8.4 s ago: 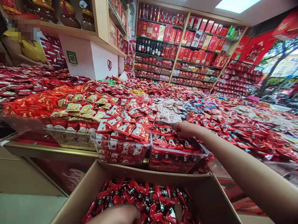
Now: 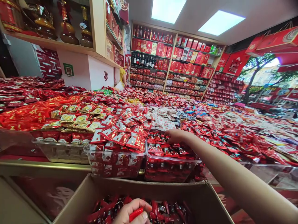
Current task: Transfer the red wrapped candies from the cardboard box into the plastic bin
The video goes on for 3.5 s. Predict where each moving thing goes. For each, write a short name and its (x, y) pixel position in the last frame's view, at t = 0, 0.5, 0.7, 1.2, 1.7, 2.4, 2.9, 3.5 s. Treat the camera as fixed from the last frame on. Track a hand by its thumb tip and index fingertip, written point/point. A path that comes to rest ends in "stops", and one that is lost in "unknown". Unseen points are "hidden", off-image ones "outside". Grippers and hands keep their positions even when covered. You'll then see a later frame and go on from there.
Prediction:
red and black wrapped candy: hidden hidden hidden (140, 207) (158, 187) (170, 132) (165, 134) hidden
right hand: (169, 144)/(164, 137) (166, 143)/(164, 136) (166, 142)/(163, 136) (169, 147)/(166, 147) (161, 204)/(164, 199) (174, 142)/(174, 141) (168, 138)/(168, 138) (173, 144)/(172, 141)

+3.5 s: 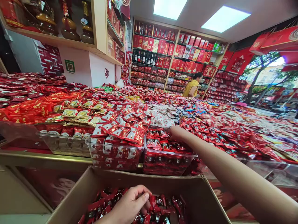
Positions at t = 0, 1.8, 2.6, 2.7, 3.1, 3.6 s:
red and black wrapped candy: hidden hidden (148, 186) (147, 186) (158, 167) hidden
left hand: (150, 194)/(152, 199) (137, 215)/outside (148, 190)/(147, 183) (147, 189)/(147, 181) (137, 176)/(148, 184) (149, 199)/(152, 204)
right hand: (171, 140)/(171, 137) outside/(136, 202) (155, 188)/(157, 190) (154, 194)/(154, 182) (171, 175)/(166, 172) (171, 132)/(170, 134)

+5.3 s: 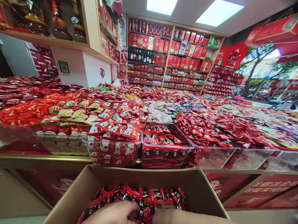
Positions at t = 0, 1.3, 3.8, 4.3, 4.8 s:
left hand: outside/(140, 211) (142, 180)/(142, 168) unknown
right hand: outside (152, 176)/(148, 176) (155, 209)/(154, 210) unknown

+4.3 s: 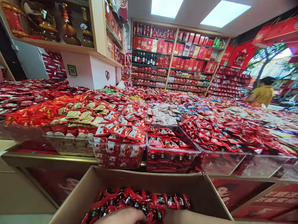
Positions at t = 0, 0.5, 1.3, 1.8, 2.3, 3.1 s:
red and black wrapped candy: hidden (151, 197) (149, 185) (151, 185) (153, 187) (162, 127)

